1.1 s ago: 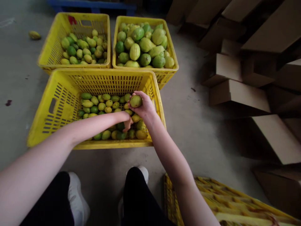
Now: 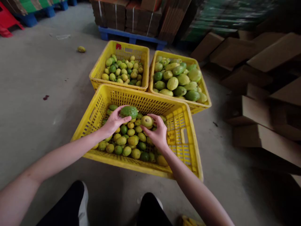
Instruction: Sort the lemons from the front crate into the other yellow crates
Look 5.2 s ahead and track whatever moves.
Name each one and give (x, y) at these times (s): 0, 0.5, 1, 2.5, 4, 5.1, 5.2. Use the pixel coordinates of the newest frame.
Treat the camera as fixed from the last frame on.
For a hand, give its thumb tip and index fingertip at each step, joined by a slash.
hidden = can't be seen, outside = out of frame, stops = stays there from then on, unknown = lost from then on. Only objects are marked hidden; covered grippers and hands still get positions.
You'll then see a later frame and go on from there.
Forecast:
pale yellow blemished lemon: (147, 122) (150, 121) (146, 121) hidden (128, 113) (123, 118) (122, 117)
bumpy dark green lemon: (129, 112) (136, 125) (133, 120) (115, 119) (147, 120) (148, 123) (148, 122)
left hand: (133, 117)/(130, 107) (138, 135)/(138, 119) (137, 129)/(135, 116) (116, 111)/(119, 111) (122, 110)/(131, 113) (122, 114)/(128, 114) (120, 113)/(127, 111)
right hand: (141, 125)/(146, 116) (143, 127)/(153, 117) (145, 123)/(147, 117) (105, 129)/(111, 112) (152, 113)/(144, 118) (153, 119)/(147, 115) (153, 119)/(148, 115)

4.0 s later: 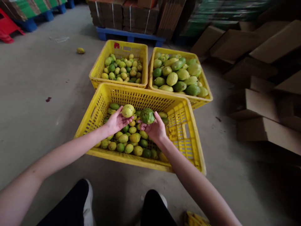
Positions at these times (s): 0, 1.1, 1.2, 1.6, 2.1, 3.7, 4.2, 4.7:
pale yellow blemished lemon: (128, 111) (124, 116) (123, 115) (126, 115) (129, 112) (118, 137) (119, 69) hidden
bumpy dark green lemon: (147, 116) (148, 120) (149, 119) (147, 119) (142, 119) (152, 121) (152, 123) (145, 125)
left hand: (122, 108)/(131, 111) (122, 112)/(129, 112) (120, 111)/(127, 109) (120, 109)/(132, 116) (128, 118)/(127, 105) (122, 130)/(124, 129) (94, 75)/(91, 62) (80, 122)/(81, 122)
right hand: (152, 110)/(144, 115) (153, 115)/(147, 112) (154, 116)/(148, 111) (151, 112)/(145, 114) (144, 122)/(145, 110) (155, 111)/(153, 114) (152, 112)/(152, 116) (144, 115)/(140, 120)

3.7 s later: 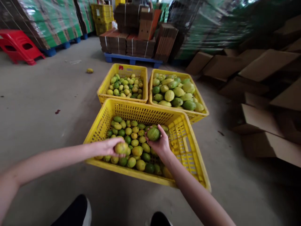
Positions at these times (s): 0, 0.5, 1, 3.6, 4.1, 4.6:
pale yellow blemished lemon: (121, 149) (124, 88) hidden hidden hidden hidden
bumpy dark green lemon: (153, 134) (153, 135) (147, 138) (189, 67) (189, 67) hidden
left hand: (125, 142)/(127, 141) (103, 93)/(101, 83) (87, 134)/(87, 133) unknown
right hand: (156, 124)/(153, 127) (153, 126)/(153, 129) (145, 127)/(142, 133) (199, 64)/(196, 66) (198, 120)/(197, 118) (148, 134)/(147, 126)

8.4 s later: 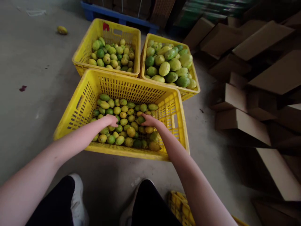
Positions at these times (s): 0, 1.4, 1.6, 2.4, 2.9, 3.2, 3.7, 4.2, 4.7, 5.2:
large yellow lemon: hidden hidden hidden (113, 94) (129, 92) (127, 95) (130, 106) stops
long green lemon: (140, 120) (140, 120) (140, 120) (141, 111) (144, 104) (142, 106) stops
left hand: (119, 127)/(116, 126) (134, 134)/(138, 135) (129, 132)/(132, 128) (113, 85)/(120, 93) (131, 99)/(133, 84) (129, 103)/(130, 89) (131, 111)/(134, 98) (129, 112)/(135, 100) (133, 112)/(134, 98) (130, 110)/(133, 97)

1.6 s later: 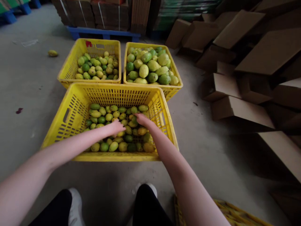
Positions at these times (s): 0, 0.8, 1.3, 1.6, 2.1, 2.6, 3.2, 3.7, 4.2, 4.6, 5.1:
large yellow lemon: hidden (93, 102) (106, 98) (108, 102) (111, 111) (112, 112) (110, 110) (110, 111) (109, 106) (106, 105) (100, 110)
long green lemon: (134, 124) (128, 115) (123, 107) (126, 109) (125, 112) (124, 111) (125, 111) (125, 112) (124, 111) (121, 114) (121, 112)
left hand: (120, 137)/(122, 132) (91, 95)/(100, 101) (110, 105)/(109, 91) (111, 109)/(110, 95) (114, 116)/(113, 103) (112, 117)/(114, 105) (114, 116)/(113, 103) (112, 115)/(113, 103) (113, 112)/(112, 101) (105, 103)/(111, 103) (100, 99)/(105, 104)
right hand: (136, 119)/(131, 114) (124, 114)/(126, 113) (114, 108)/(121, 105) (118, 109)/(124, 107) (121, 107)/(120, 110) (116, 111)/(119, 112) (114, 112)/(119, 112) (113, 114)/(119, 111) (121, 109)/(121, 111) (115, 112)/(117, 114) (122, 105)/(117, 109)

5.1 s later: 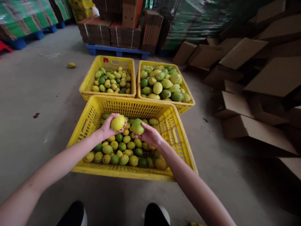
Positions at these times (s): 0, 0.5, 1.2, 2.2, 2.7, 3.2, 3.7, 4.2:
large yellow lemon: (118, 123) (117, 123) (116, 119) (118, 121) (115, 117) (111, 118) (141, 130) (188, 72)
left hand: (120, 113)/(123, 118) (118, 114)/(126, 113) (116, 110)/(119, 109) (114, 112)/(119, 108) (109, 110)/(114, 105) (107, 112)/(111, 108) (136, 127)/(139, 123) (131, 154)/(134, 150)
right hand: (141, 121)/(135, 124) (146, 120)/(139, 118) (141, 114)/(136, 115) (141, 120)/(138, 115) unknown

